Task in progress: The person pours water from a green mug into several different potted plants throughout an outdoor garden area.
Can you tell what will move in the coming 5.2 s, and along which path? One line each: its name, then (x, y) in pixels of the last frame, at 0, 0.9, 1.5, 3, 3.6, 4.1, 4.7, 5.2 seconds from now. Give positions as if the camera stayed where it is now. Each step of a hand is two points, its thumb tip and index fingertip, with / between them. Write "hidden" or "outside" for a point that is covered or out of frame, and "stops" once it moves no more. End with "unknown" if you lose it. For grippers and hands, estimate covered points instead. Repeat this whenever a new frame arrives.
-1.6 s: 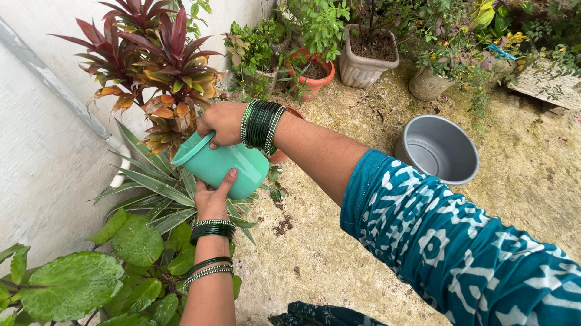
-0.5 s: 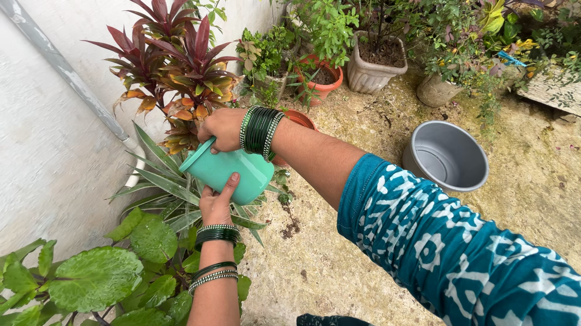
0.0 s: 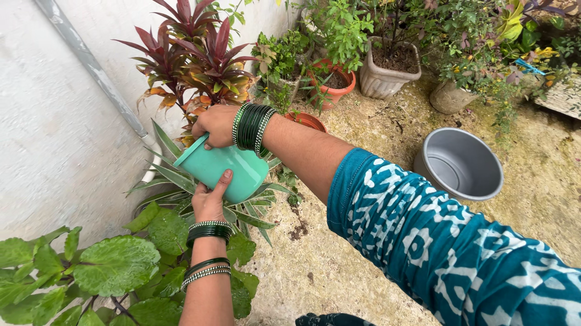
green plastic mug: (222, 168) (227, 162) (194, 170) (256, 134) (221, 153) (127, 173) (130, 155) (159, 172)
left hand: (229, 173)/(217, 168) (229, 166)/(221, 162) (195, 174)/(188, 171) (277, 142)/(220, 148) (242, 153)/(188, 173) (144, 166)/(99, 197) (151, 154)/(82, 170) (182, 169)/(126, 180)
right hand: (208, 149)/(200, 141) (209, 140)/(198, 133) (171, 148)/(161, 142) (258, 112)/(248, 82) (207, 137)/(198, 114) (86, 158)/(71, 130) (114, 122)/(107, 102) (138, 155)/(123, 146)

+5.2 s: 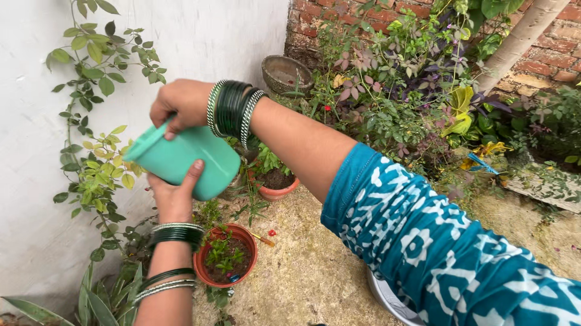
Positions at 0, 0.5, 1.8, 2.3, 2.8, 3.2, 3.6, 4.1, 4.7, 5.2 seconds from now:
green plastic mug: (183, 158) (210, 167) (215, 165) (204, 160) (185, 156) (176, 160) (164, 163) (149, 166) (191, 167) (228, 162)
left hand: (200, 162)/(159, 156) (225, 170)/(185, 169) (226, 162)/(191, 167) (214, 157)/(180, 163) (187, 153)/(169, 152) (176, 156)/(160, 155) (162, 159)/(147, 161) (146, 163)/(136, 164) (187, 164)/(175, 163) (228, 158)/(213, 157)
right hand: (171, 139)/(164, 129) (205, 153)/(196, 146) (205, 147)/(198, 141) (194, 141)/(189, 136) (173, 133)/(164, 128) (164, 137)/(155, 131) (151, 141)/(142, 135) (131, 145)/(123, 141) (176, 145)/(168, 142) (218, 138)/(210, 135)

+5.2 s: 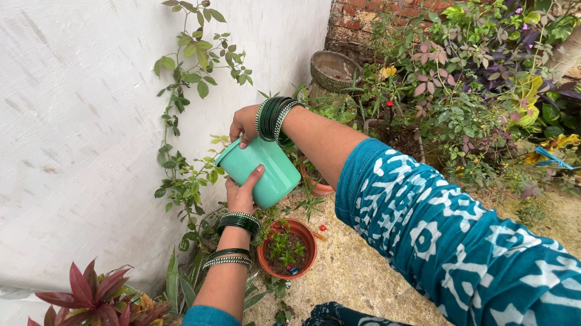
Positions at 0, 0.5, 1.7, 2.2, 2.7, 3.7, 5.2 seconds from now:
green plastic mug: (258, 171) (237, 184) (273, 157) (284, 117) (308, 109) (290, 116) (253, 117)
left hand: (260, 168)/(241, 168) (237, 180)/(218, 180) (280, 166)/(249, 150) (299, 130)/(261, 121) (325, 114)/(284, 111) (300, 121)/(273, 122) (258, 120)/(241, 127)
right hand: (244, 149)/(235, 146) (217, 164)/(207, 162) (267, 139)/(267, 131) (281, 96)/(278, 75) (302, 84)/(304, 65) (288, 102)/(277, 85) (254, 109)/(235, 84)

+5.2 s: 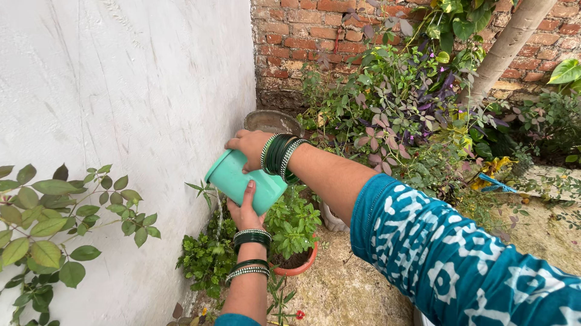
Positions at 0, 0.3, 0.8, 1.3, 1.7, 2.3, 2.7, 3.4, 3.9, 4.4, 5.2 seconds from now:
green plastic mug: (246, 180) (236, 175) (235, 174) (241, 182) (231, 184) (229, 180) (262, 176) (248, 181) (236, 180) (291, 175) (336, 172)
left hand: (252, 184)/(231, 188) (239, 179)/(224, 180) (237, 177)/(222, 180) (243, 188)/(226, 191) (232, 191)/(216, 192) (229, 187)/(213, 189) (263, 181)/(246, 178) (248, 186)/(231, 187) (236, 186)/(221, 184) (302, 178)/(272, 169) (344, 172)/(316, 170)
right hand: (248, 173)/(227, 147) (241, 169)/(217, 139) (240, 168)/(217, 138) (245, 172)/(224, 150) (230, 174)/(211, 154) (230, 169)/(210, 147) (261, 163)/(249, 140) (246, 169)/(232, 145) (235, 165)/(221, 145) (294, 158)/(289, 144) (328, 156)/(327, 147)

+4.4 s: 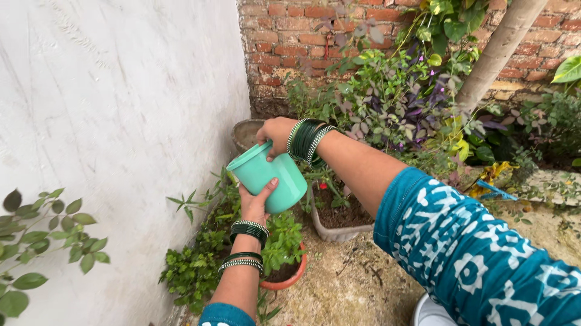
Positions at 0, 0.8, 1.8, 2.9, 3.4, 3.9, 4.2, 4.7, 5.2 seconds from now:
green plastic mug: (268, 177) (317, 174) (317, 170) (304, 172) (282, 159) (278, 156) (265, 151) (233, 165) (235, 200)
left hand: (276, 181)/(250, 171) (323, 174)/(297, 172) (323, 168)/(299, 171) (310, 172)/(287, 169) (295, 168)/(260, 157) (290, 160)/(255, 152) (275, 158)/(240, 153) (240, 171)/(207, 165) (244, 205)/(207, 197)
right hand: (271, 161)/(266, 146) (308, 159)/(308, 149) (305, 156)/(299, 144) (299, 162)/(293, 140) (279, 144)/(282, 132) (276, 141)/(277, 125) (269, 142)/(262, 109) (227, 148)/(229, 121) (231, 183)/(235, 158)

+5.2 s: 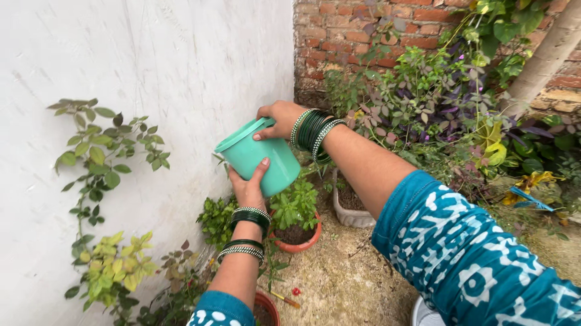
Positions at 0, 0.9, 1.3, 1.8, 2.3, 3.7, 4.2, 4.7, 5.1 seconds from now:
green plastic mug: (259, 157) (302, 203) (306, 236) (300, 244) (294, 247) (300, 247) (301, 244) (313, 243) (314, 247)
left hand: (266, 160)/(236, 153) (308, 220)/(279, 206) (271, 255)/(277, 243) (260, 256)/(269, 249) (255, 255)/(264, 247) (261, 251)/(271, 243) (268, 247)/(281, 245) (283, 256)/(301, 251) (283, 261)/(298, 252)
right hand: (257, 140)/(262, 122) (312, 192)/(308, 183) (310, 229)/(303, 220) (298, 239)/(293, 228) (287, 240)/(280, 228) (288, 236)/(281, 224) (288, 234)/(283, 221) (301, 233)/(296, 223) (303, 239)/(295, 227)

